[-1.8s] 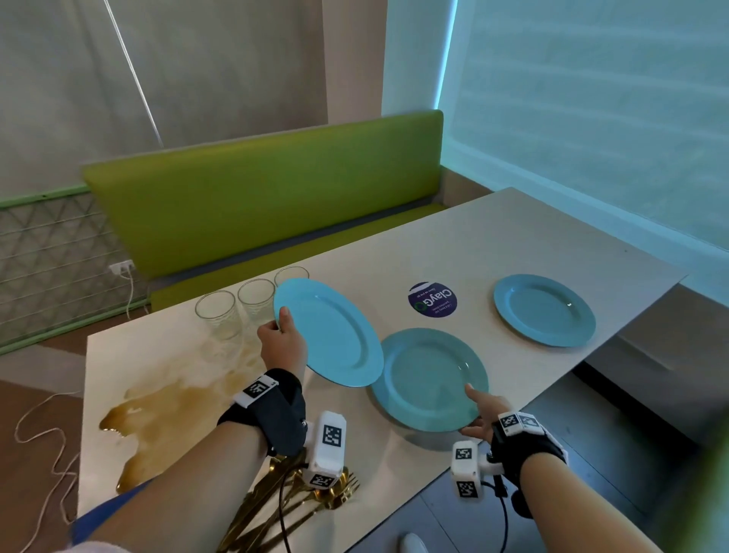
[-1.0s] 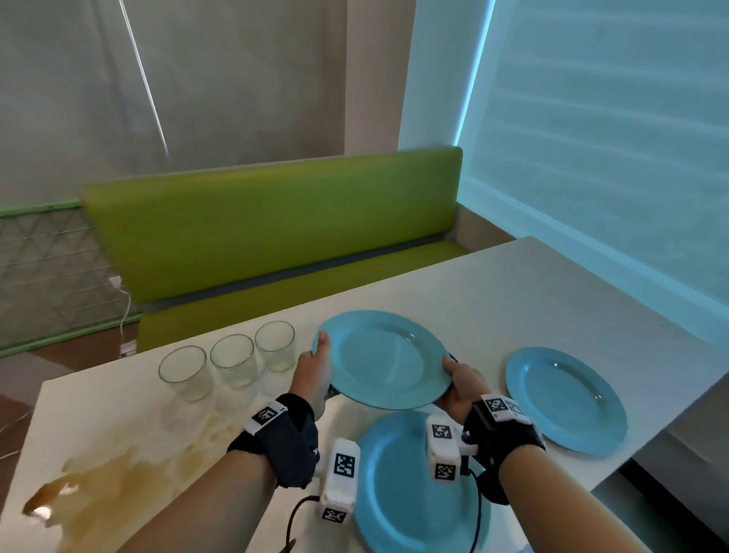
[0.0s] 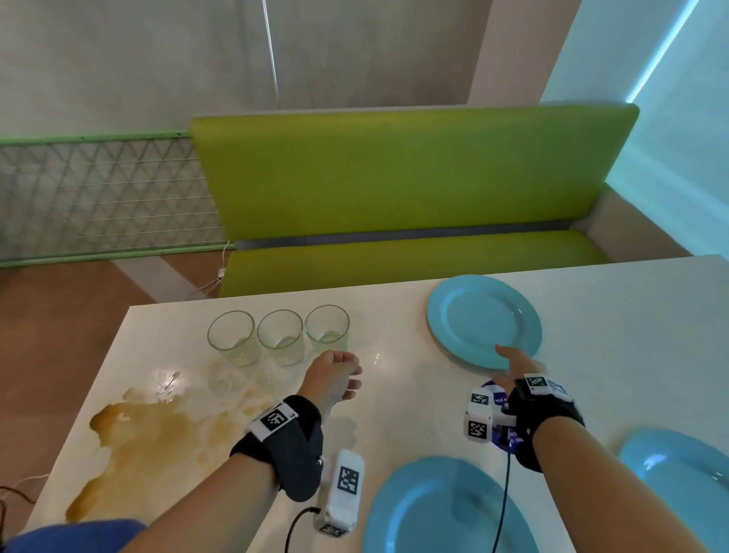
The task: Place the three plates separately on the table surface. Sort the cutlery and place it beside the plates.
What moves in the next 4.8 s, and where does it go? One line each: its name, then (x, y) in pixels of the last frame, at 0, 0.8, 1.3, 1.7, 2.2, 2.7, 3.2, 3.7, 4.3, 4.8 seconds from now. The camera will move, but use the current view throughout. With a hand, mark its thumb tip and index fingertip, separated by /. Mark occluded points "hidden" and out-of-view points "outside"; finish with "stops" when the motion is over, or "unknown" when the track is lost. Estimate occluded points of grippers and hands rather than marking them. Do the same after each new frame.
light blue plate: (483, 322) (461, 352) stops
left hand: (354, 358)/(355, 360) outside/(164, 549) outside outside outside outside outside outside outside outside
right hand: (492, 349)/(500, 353) (384, 510)/(375, 531) outside outside outside outside outside outside outside outside

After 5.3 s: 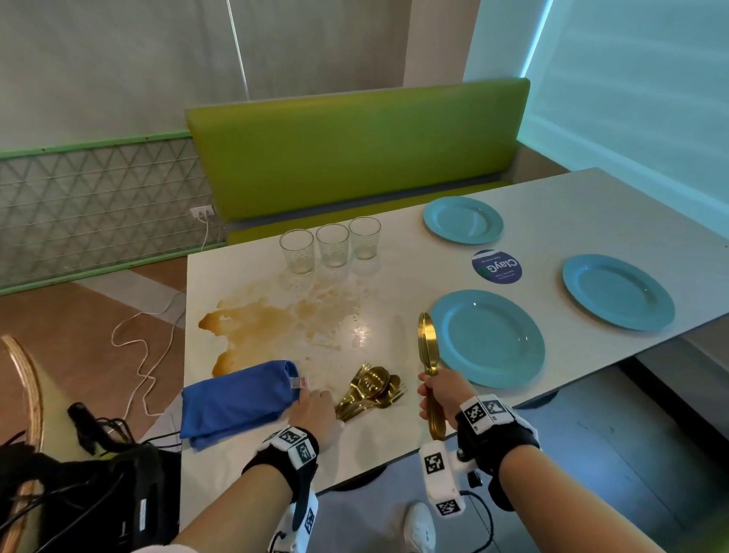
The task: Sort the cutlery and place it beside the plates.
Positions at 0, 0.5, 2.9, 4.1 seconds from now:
bunch of gold cutlery: (360, 395) (366, 372) (320, 319) (342, 308)
left hand: (342, 416)/(326, 399) (337, 402)/(335, 395) (342, 356)/(337, 350) (365, 347)/(359, 340)
right hand: (428, 379)/(420, 381) (433, 387)/(424, 390) (427, 370)/(429, 370) (386, 343)/(391, 354)

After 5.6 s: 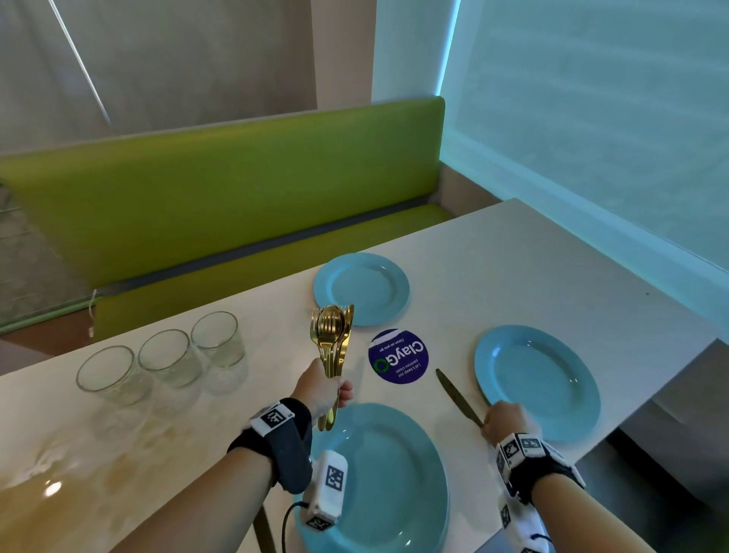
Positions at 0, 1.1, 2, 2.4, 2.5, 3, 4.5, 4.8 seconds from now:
bunch of gold cutlery: (331, 356) (312, 351) (222, 312) (192, 325) (192, 323) (193, 323) (187, 316) (186, 319)
gold knife: hidden (348, 354) (314, 321) (298, 311) (299, 305) (298, 302) (301, 310) (301, 310)
left hand: (340, 372)/(339, 370) (316, 364)/(320, 367) (227, 324)/(234, 321) (201, 333)/(206, 331) (200, 332)/(204, 330) (199, 331)/(204, 328) (195, 326)/(201, 322) (193, 329)/(199, 326)
right hand: (494, 426)/(490, 424) (354, 361)/(344, 355) (300, 314)/(317, 317) (289, 317)/(297, 309) (289, 308)/(299, 292) (294, 303)/(301, 305) (299, 301)/(307, 297) (295, 295)/(295, 296)

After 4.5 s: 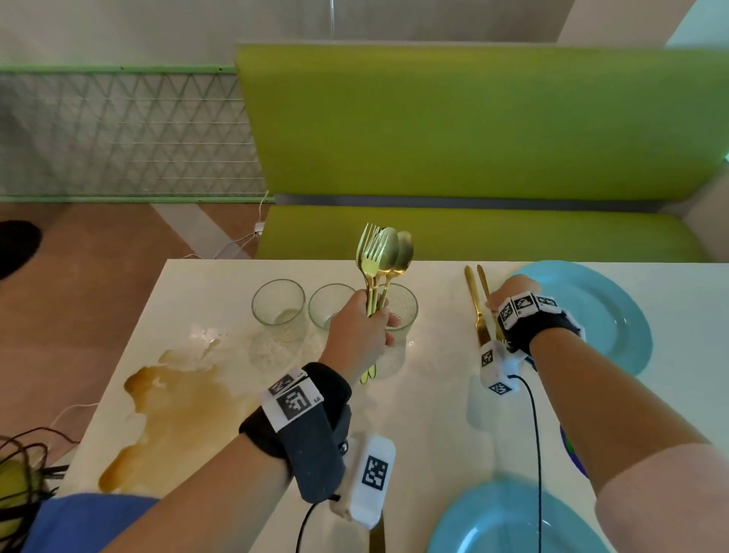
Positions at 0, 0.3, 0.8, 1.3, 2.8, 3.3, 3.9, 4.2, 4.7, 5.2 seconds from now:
bunch of gold cutlery: (378, 287) (375, 290) (372, 294) (375, 298) (535, 425) (562, 430) (564, 439) (568, 438) (567, 451) (538, 506)
gold fork: (489, 295) (485, 291) (484, 293) (486, 292) (493, 311) stops
gold fork: hidden hidden hidden hidden (589, 468) outside outside outside outside outside
left hand: (382, 304)/(391, 302) (378, 306)/(385, 304) (375, 308)/(382, 305) (379, 312)/(386, 310) (521, 445)/(553, 464) (548, 451)/(568, 452) (549, 463)/(566, 463) (553, 460)/(571, 459) (562, 476)/(568, 468) outside/(536, 532)
right hand: (489, 305)/(496, 301) (487, 296)/(485, 296) (480, 310)/(490, 321) (494, 303)/(498, 298) (569, 424)/(571, 458) outside outside outside (693, 533)/(689, 530) (520, 510)/(530, 542)

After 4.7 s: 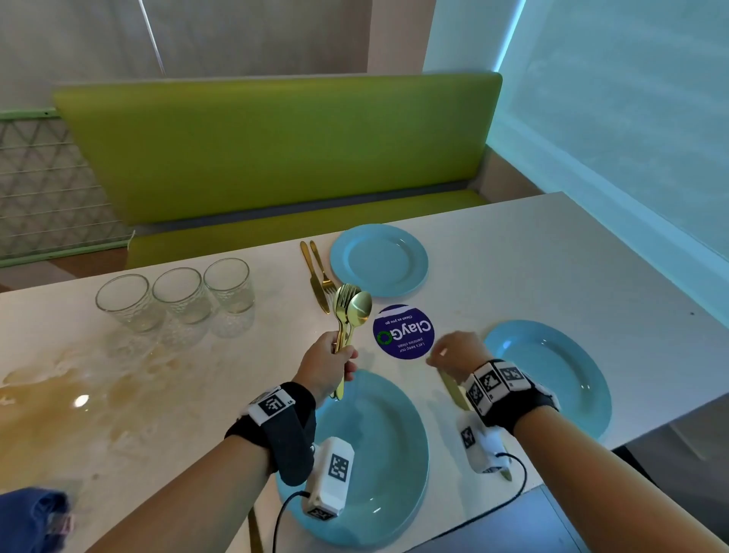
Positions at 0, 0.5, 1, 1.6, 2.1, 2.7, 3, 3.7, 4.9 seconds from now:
bunch of gold cutlery: (346, 326) (314, 352) (240, 398) (178, 398) (182, 407) (187, 412) (207, 402) (340, 340) (424, 296)
gold fork: hidden hidden (225, 396) (250, 481) (262, 486) (249, 492) (255, 508) (255, 508) hidden
gold spoon: hidden hidden hidden hidden hidden hidden hidden (394, 341) (596, 356)
left hand: (345, 342)/(350, 337) (319, 383)/(316, 369) (229, 411)/(236, 412) (175, 415)/(180, 409) (176, 427)/(184, 419) (166, 436)/(188, 423) (194, 432)/(207, 414) (330, 364)/(336, 354) (416, 315)/(418, 307)
right hand: (430, 354)/(436, 357) (304, 360)/(318, 379) (235, 405)/(247, 421) (249, 477)/(270, 485) (262, 494)/(288, 477) (249, 475)/(267, 478) (213, 421)/(224, 431) (384, 344)/(389, 353) (606, 369)/(613, 381)

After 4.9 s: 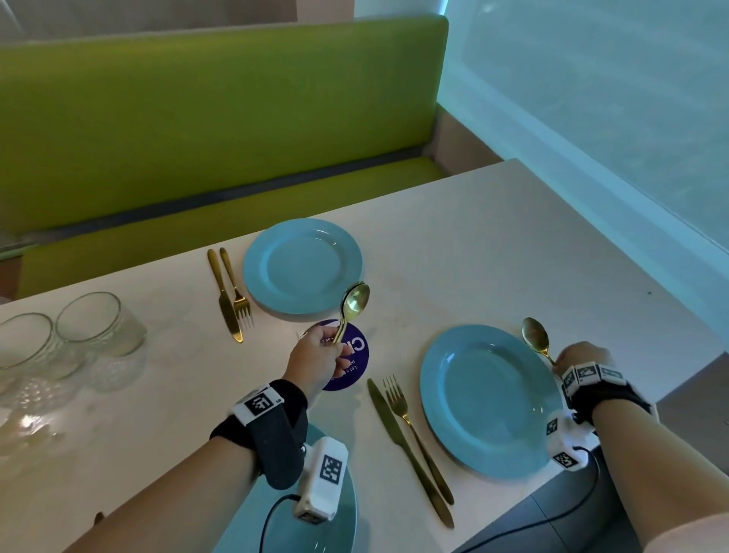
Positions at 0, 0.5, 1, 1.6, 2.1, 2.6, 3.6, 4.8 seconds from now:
bunch of gold cutlery: (346, 316) (331, 317) (313, 328) hidden hidden hidden hidden hidden
gold spoon: hidden hidden hidden (384, 262) (365, 242) (359, 247) stops
gold spoon: hidden hidden hidden (243, 287) (225, 290) (226, 294) (202, 483) (354, 441)
left hand: (338, 341)/(341, 330) (329, 340)/(328, 329) (310, 338)/(313, 335) (242, 304)/(246, 300) (224, 312)/(229, 304) (227, 314)/(233, 309) (185, 529)/(187, 521) (222, 497)/(221, 496)
right hand: (560, 371)/(566, 386) (430, 301)/(423, 296) (319, 339)/(319, 342) (381, 269)/(392, 272) (367, 246)/(377, 242) (353, 234)/(370, 245) (208, 470)/(197, 491) (361, 457)/(371, 439)

